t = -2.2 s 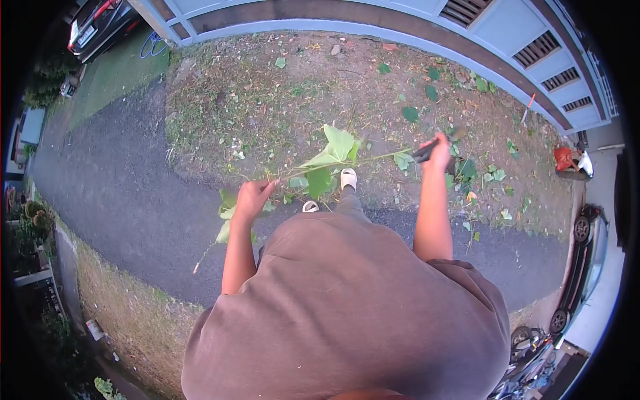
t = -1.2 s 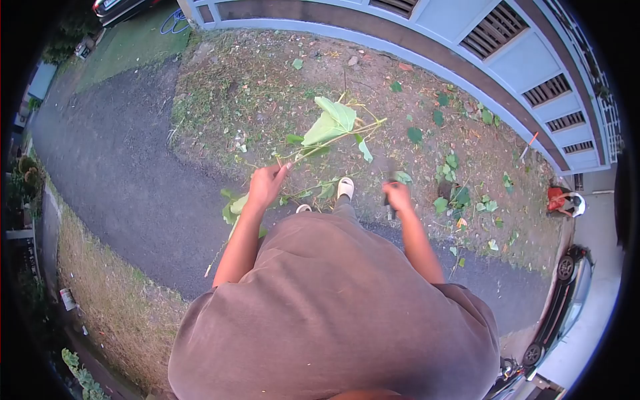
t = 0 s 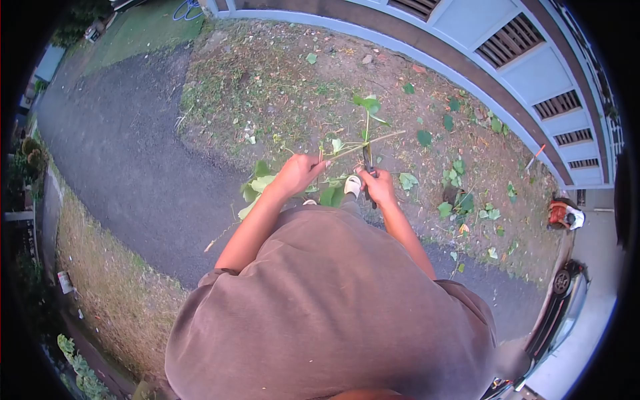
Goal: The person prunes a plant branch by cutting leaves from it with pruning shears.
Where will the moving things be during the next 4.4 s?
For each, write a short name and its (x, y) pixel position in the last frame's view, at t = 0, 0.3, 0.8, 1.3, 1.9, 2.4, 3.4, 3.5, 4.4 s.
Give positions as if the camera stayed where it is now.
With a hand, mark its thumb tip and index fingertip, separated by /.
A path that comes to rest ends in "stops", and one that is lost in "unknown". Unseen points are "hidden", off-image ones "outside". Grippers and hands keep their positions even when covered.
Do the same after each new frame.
black pruning shears: (369, 168) (361, 172) (395, 167) (367, 164) (398, 164) (375, 183) (357, 167) (358, 164) (390, 135)
leafy green vine branch: (322, 163) (310, 169) (300, 156) (307, 184) (309, 193) (307, 184) (303, 189) (299, 183) (256, 81)
left hand: (327, 164)/(314, 172) (314, 171)/(304, 174) (309, 156)/(304, 161) (329, 167)/(329, 172) (288, 202)/(287, 206) (282, 189)/(277, 199) (290, 189)/(280, 201) (286, 187)/(277, 198) (249, 80)/(254, 91)
right hand: (359, 170)/(363, 179) (355, 176)/(362, 184) (383, 162)/(382, 165) (362, 162)/(354, 160) (403, 152)/(393, 156) (368, 188)/(370, 190) (351, 170)/(350, 171) (352, 170)/(353, 168) (389, 124)/(385, 130)

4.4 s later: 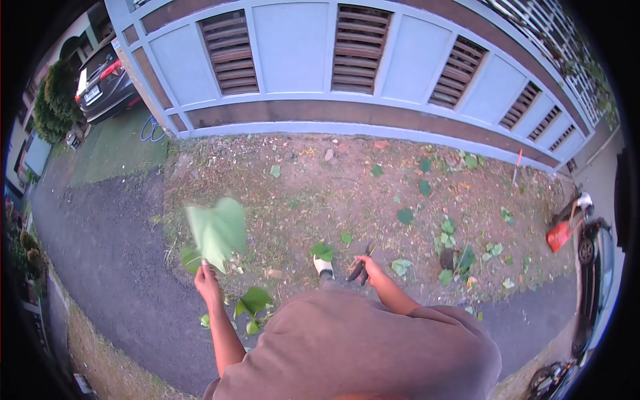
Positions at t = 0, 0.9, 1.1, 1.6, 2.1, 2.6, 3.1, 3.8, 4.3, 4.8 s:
black pruning shears: (362, 264) (285, 149) (270, 131) (251, 115) (258, 100) (247, 106) (233, 103) (243, 106) (222, 90) (230, 83)
leafy green vine branch: (215, 262) (248, 163) (229, 158) (224, 134) (235, 111) (220, 110) (208, 112) (202, 102) (211, 91) (219, 89)
left hand: (207, 263)/(217, 272) (251, 159)/(254, 162) (236, 149)/(239, 150) (225, 131)/(229, 132) (235, 110)/(237, 111) (219, 108)/(223, 110) (207, 110)/(208, 114) (203, 100)/(203, 105) (210, 88)/(210, 93) (214, 92)/(219, 95)
right hand: (358, 255)/(356, 260) (278, 147)/(283, 155) (263, 130)/(269, 138) (247, 115)/(250, 122) (257, 102)/(260, 104) (244, 106)/(246, 110) (228, 106)/(232, 106) (237, 107)/(245, 109) (215, 91)/(219, 95) (225, 83)/(227, 88)

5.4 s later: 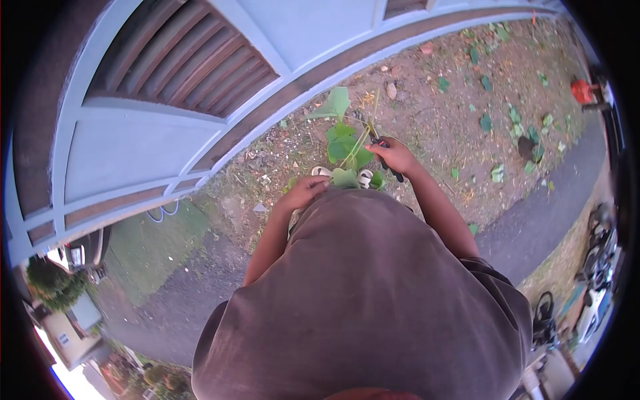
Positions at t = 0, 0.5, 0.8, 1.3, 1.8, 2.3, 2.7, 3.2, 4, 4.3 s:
black pruning shears: (379, 146) (415, 183) (363, 171) (336, 185) (377, 210) (402, 231) (374, 209) (355, 212) (404, 229) (381, 216)
leafy green vine branch: (344, 155) (350, 146) (359, 158) (318, 163) (304, 158) (297, 139) (321, 152) (327, 194) (324, 169) (300, 161)
left hand: (327, 185)/(331, 183) (327, 167)/(328, 171) (320, 172)/(322, 177) (301, 164)/(307, 164) (281, 141)/(290, 135) (283, 143)/(291, 138) (299, 152)/(308, 136) (319, 196)/(341, 181) (292, 173)/(296, 179) (300, 163)/(307, 165)
right hand: (368, 147)/(378, 152) (415, 175)/(410, 180) (356, 181)/(369, 176) (332, 175)/(329, 182) (387, 201)/(377, 199) (412, 227)/(407, 221) (366, 213)/(362, 197) (342, 222)/(346, 197) (420, 228)/(408, 212) (383, 213)/(376, 204)

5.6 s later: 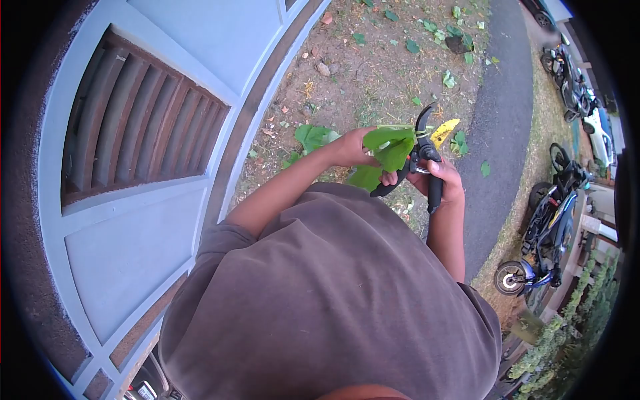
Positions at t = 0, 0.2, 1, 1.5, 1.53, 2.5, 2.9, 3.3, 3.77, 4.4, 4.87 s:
black pruning shears: (424, 151) (436, 145) (387, 173) (362, 135) (362, 135) (352, 144) (369, 130) (386, 126) (384, 130) (380, 147) (379, 144)
leafy green vine branch: (380, 155) (392, 151) (324, 123) (336, 127) (335, 127) (331, 136) (331, 133) (340, 131) (334, 133) (329, 142) (336, 142)
left hand: (382, 160)/(389, 145) (384, 172)/(393, 165) (316, 127)/(321, 123) (326, 134)/(333, 126) (325, 135)/(332, 128) (327, 137)/(323, 122) (325, 146)/(323, 130) (320, 145)/(326, 132) (319, 143)/(329, 136) (317, 139)/(321, 131) (330, 157)/(335, 149)
right hand: (434, 164)/(403, 146) (446, 159)/(409, 141) (377, 177)/(383, 184) (355, 132)/(351, 142) (354, 133)/(353, 143) (343, 149)/(351, 152) (359, 129)/(358, 142) (381, 119)/(374, 129) (376, 132)/(381, 150) (373, 152)/(378, 151) (370, 149)/(377, 150)

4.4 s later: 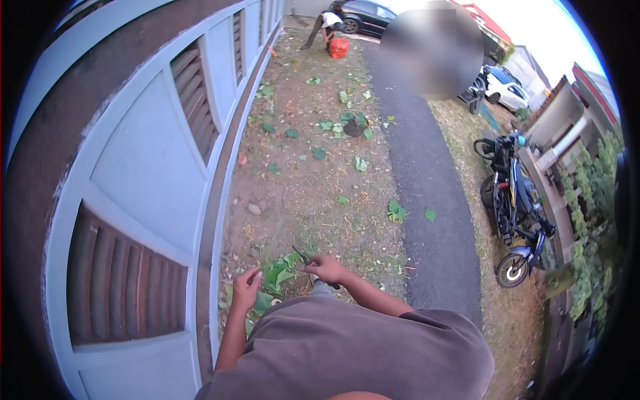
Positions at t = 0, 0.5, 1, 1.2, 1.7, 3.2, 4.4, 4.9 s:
black pruning shears: (310, 261) (305, 260) (311, 265) (324, 256) (312, 256) (373, 212) (365, 215) (374, 211)
leafy green vine branch: (270, 274) (274, 272) (269, 281) (269, 284) (282, 285) (335, 235) (355, 234) (348, 245)
left hand: (260, 275)/(261, 268) (274, 286)/(276, 278) (274, 285)/(275, 279) (268, 277)/(269, 271) (280, 286)/(280, 276) (341, 240)/(334, 238) (361, 229)/(350, 234) (350, 248)/(349, 250)
right hand: (305, 268)/(311, 264) (298, 267)/(307, 264) (306, 272)/(314, 277) (316, 259)/(318, 263) (310, 260)/(299, 261) (370, 215)/(374, 220) (365, 220)/(367, 225) (368, 211)/(370, 217)

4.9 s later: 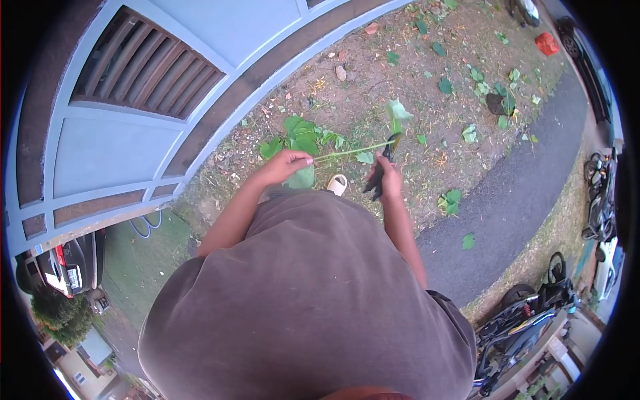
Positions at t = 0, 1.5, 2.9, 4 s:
black pruning shears: (384, 162) (388, 161) (424, 166) (394, 160)
leafy green vine branch: (315, 160) (285, 145) (303, 147) (315, 157)
left hand: (310, 164)/(313, 166) (284, 148)/(290, 150) (304, 150)/(309, 154) (247, 124)/(253, 122)
right hand: (378, 154)/(375, 163) (387, 151)/(381, 155) (437, 160)/(428, 157) (390, 156)/(385, 158)

